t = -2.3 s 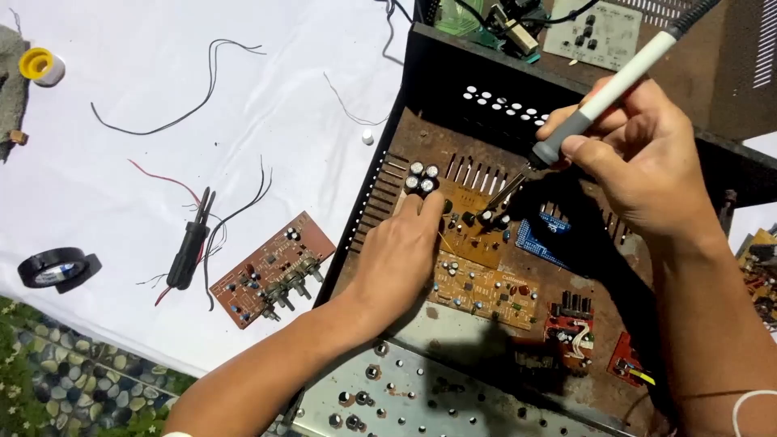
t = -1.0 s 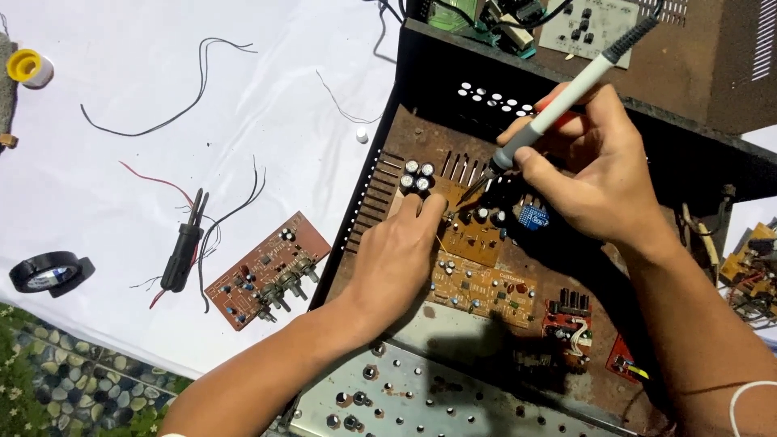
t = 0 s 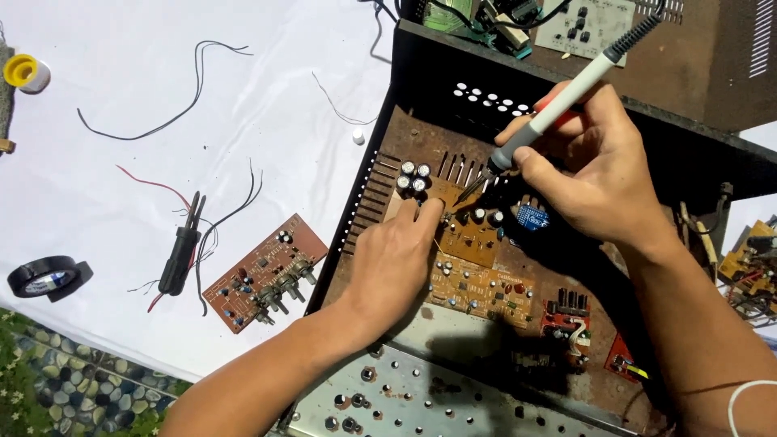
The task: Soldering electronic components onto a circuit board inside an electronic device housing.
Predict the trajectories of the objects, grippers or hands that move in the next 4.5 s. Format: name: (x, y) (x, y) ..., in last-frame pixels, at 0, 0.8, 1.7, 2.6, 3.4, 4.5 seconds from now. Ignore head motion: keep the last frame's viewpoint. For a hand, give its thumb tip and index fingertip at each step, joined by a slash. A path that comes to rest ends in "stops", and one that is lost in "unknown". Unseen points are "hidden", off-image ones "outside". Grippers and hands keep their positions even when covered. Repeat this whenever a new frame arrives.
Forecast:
white and grey soldering iron: (550, 112) (531, 130) (539, 136) (541, 134) stops
right hand: (520, 151)/(540, 113) (498, 176)/(511, 131) (500, 178)/(520, 138) (504, 173)/(525, 132) (505, 173)/(532, 132) (505, 171)/(533, 129)

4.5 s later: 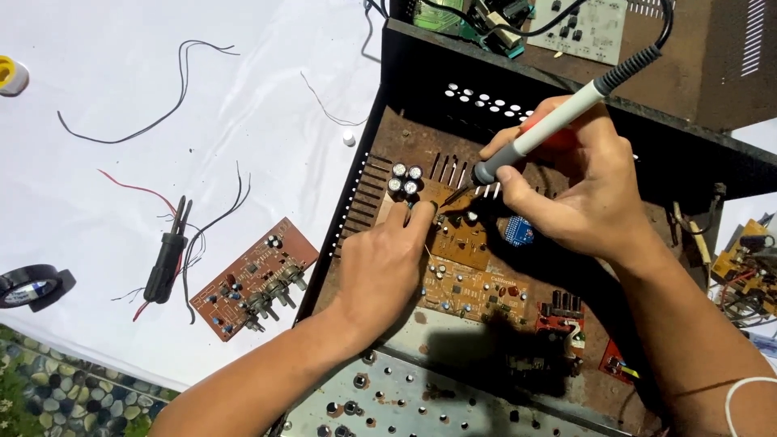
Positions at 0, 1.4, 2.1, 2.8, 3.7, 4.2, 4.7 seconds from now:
white and grey soldering iron: (537, 135) (542, 132) (542, 133) (536, 134) (517, 148) (513, 153) (511, 154)
left hand: (383, 230)/(417, 223) (388, 239)/(413, 238) (378, 249)/(413, 241) (389, 236)/(415, 235) (394, 232)/(415, 233) (394, 231)/(418, 226) (390, 239)/(416, 225)
right hand: (497, 174)/(525, 131) (504, 171)/(534, 129) (504, 171)/(534, 126) (499, 173)/(523, 130) (487, 191)/(500, 153) stops

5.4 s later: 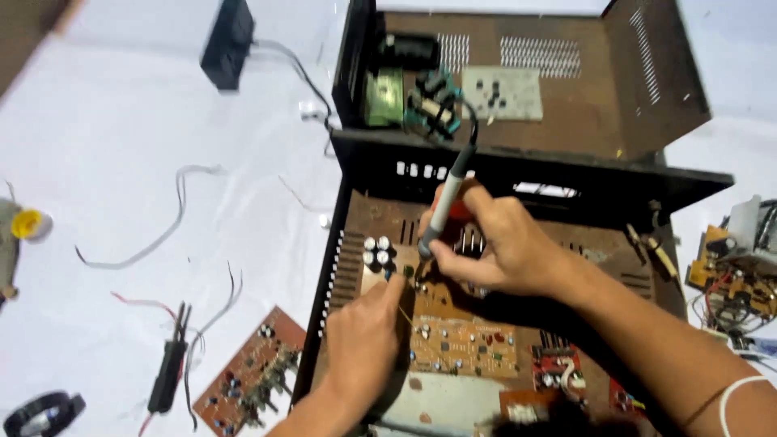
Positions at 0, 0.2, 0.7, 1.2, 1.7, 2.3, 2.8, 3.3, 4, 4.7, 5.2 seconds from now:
white and grey soldering iron: (443, 209) (440, 215) (442, 222) (441, 228) (440, 229) (439, 226) (456, 224) (453, 228) stops
right hand: (432, 248)/(430, 224) (431, 257)/(426, 228) (431, 267)/(427, 237) (430, 273)/(425, 244) (429, 276)/(424, 244) (427, 273)/(427, 240) (438, 273)/(438, 240) stops

